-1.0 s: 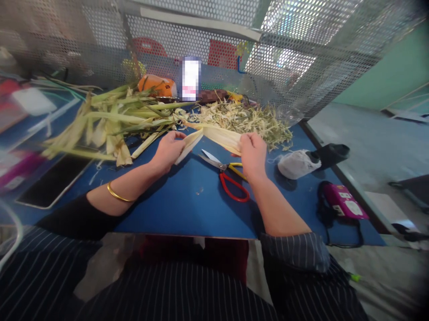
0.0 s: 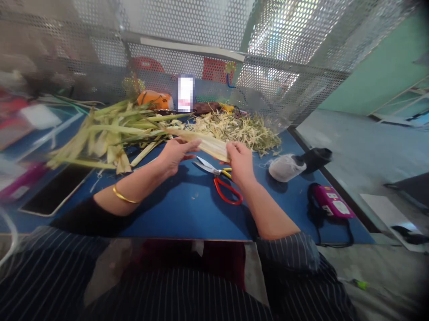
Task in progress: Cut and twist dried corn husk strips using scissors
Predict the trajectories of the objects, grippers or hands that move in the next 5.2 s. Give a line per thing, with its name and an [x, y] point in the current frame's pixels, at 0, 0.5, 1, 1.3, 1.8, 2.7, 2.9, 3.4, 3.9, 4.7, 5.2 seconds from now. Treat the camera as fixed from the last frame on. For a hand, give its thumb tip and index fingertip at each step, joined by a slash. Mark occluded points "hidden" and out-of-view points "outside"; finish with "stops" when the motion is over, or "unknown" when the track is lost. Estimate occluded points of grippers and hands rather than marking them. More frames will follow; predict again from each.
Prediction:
pale dried corn husk: [209, 145] [201, 161] [202, 161] [211, 185] [207, 175] [207, 172] [207, 167] [213, 157] [213, 155] [218, 152] [210, 174]
left hand: [202, 141]/[198, 141] [198, 152]/[197, 153] [183, 138]/[183, 142] [196, 149]/[195, 153] [210, 165]/[208, 166] [197, 162]/[200, 163] [199, 156]/[200, 160] [209, 167]/[203, 171] [214, 171]/[208, 171] [210, 170]/[205, 166] [209, 190]/[206, 182]
right hand: [227, 143]/[225, 146] [204, 159]/[208, 167] [205, 161]/[209, 168] [200, 163]/[203, 168] [211, 154]/[213, 162] [204, 160]/[208, 162] [204, 164]/[205, 167] [211, 155]/[211, 160] [212, 155]/[214, 162] [213, 153]/[214, 156] [204, 166]/[206, 170]

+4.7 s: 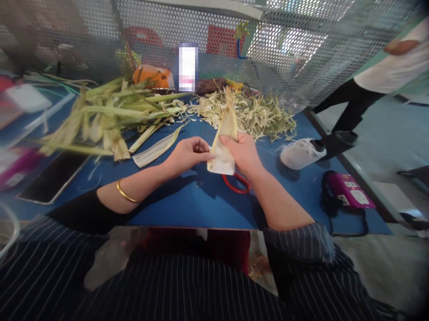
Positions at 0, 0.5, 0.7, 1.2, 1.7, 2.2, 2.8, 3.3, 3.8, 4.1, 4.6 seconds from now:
pale dried corn husk: [225, 136] [216, 161] [216, 164] [217, 137] [213, 145] [217, 156] [214, 158] [208, 152] [201, 137] [195, 132] [185, 120]
left hand: [216, 157]/[210, 151] [214, 178]/[211, 170] [210, 176]/[210, 172] [211, 145]/[195, 139] [209, 138]/[201, 139] [210, 137]/[211, 137] [203, 140]/[191, 139] [199, 137]/[191, 135] [203, 138]/[199, 140] [204, 137]/[201, 137] [199, 132]/[198, 138]
right hand: [220, 137]/[220, 141] [209, 152]/[211, 156] [208, 153]/[211, 157] [222, 131]/[213, 134] [215, 138]/[212, 134] [214, 138]/[210, 142] [210, 144]/[208, 149] [201, 157]/[201, 155] [203, 153]/[201, 150] [203, 153]/[207, 155] [197, 155]/[208, 162]

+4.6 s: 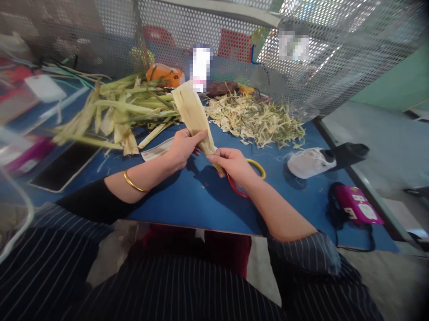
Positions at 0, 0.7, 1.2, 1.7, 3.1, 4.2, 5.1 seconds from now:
pale dried corn husk: [196, 120] [212, 117] [219, 120] [215, 122] [222, 133] [212, 154] [199, 140]
left hand: [210, 133]/[208, 139] [212, 140]/[205, 150] [214, 145]/[208, 147] [214, 144]/[209, 145] [218, 151]/[215, 156] [215, 152]/[212, 157] [205, 138]/[204, 141]
right hand: [206, 156]/[216, 163] [217, 143]/[220, 150] [214, 150]/[217, 153] [214, 154]/[216, 159] [223, 145]/[225, 149] [222, 140]/[226, 149] [272, 120]/[262, 124]

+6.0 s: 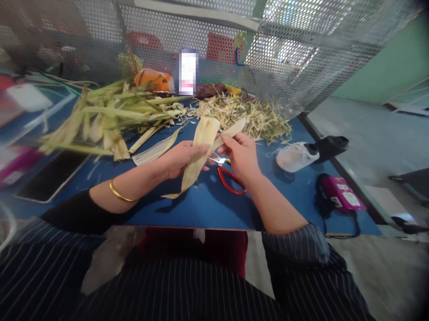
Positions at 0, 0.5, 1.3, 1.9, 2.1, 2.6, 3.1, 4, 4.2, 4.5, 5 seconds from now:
pale dried corn husk: [198, 153] [194, 140] [198, 148] [201, 176] [204, 179] [202, 181] [203, 181] [201, 177] [199, 179] [199, 182] [200, 175]
narrow corn husk strip: [224, 137] [211, 142] [187, 185] stops
left hand: [212, 147]/[213, 153] [206, 136]/[201, 145] [208, 144]/[209, 149] [210, 145]/[210, 148] [210, 145]/[211, 151] [208, 148]/[209, 153] [208, 148]/[210, 152] [210, 143]/[209, 151] [210, 145]/[206, 154] [209, 144]/[206, 153] [209, 143]/[209, 150]
right hand: [224, 135]/[222, 137] [220, 141]/[221, 140] [213, 156]/[211, 154] [209, 149]/[214, 148] [211, 147]/[213, 147] [208, 148]/[213, 150] stops

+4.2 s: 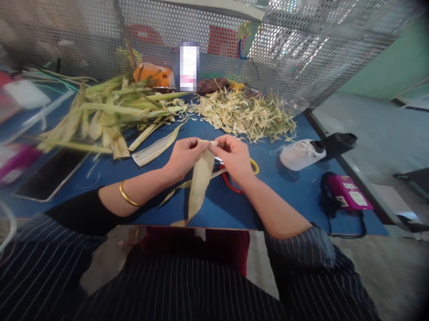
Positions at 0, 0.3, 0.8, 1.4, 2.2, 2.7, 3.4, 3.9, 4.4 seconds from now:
pale dried corn husk: [200, 177] [201, 181] [202, 173] [198, 169] [200, 165] [200, 159] [194, 141] [185, 136] [186, 130]
narrow corn husk strip: hidden hidden hidden hidden [216, 139] [218, 136] [220, 135] [313, 133] [205, 172]
left hand: [211, 142]/[207, 151] [211, 141]/[208, 150] [211, 140]/[211, 148] [208, 138]/[204, 149] [207, 137]/[201, 151] [208, 139]/[204, 152] [198, 132]/[192, 145] [189, 127]/[188, 136] [192, 119]/[188, 132]
right hand: [209, 146]/[214, 147] [211, 147]/[215, 149] [213, 145]/[216, 148] [210, 147]/[214, 145] [215, 145]/[220, 152] [208, 148]/[211, 150] [207, 152]/[208, 156] [292, 137]/[278, 141] [210, 151]/[221, 162]

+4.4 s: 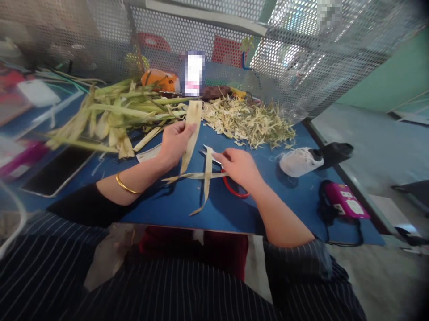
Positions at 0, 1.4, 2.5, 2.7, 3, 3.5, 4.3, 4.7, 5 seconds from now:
pale dried corn husk: [191, 134] [208, 180] [213, 183] [208, 179] [209, 181] [210, 177] [204, 177] [201, 173] [205, 173]
narrow corn husk strip: [208, 175] [192, 204] [192, 204] [192, 204] [192, 204] [192, 204] hidden hidden hidden
left hand: [197, 124]/[192, 135] [215, 148]/[214, 154] [215, 149]/[215, 153] [213, 147]/[213, 152] [214, 150]/[213, 154] [215, 149]/[215, 154] [213, 148]/[212, 153] [211, 145]/[210, 151] [214, 147]/[213, 153]
right hand: [213, 154]/[223, 165] [216, 150]/[218, 151] [217, 149]/[219, 153] [212, 150]/[217, 151] [214, 152]/[218, 155] [217, 149]/[220, 151] [213, 152]/[216, 152] stops

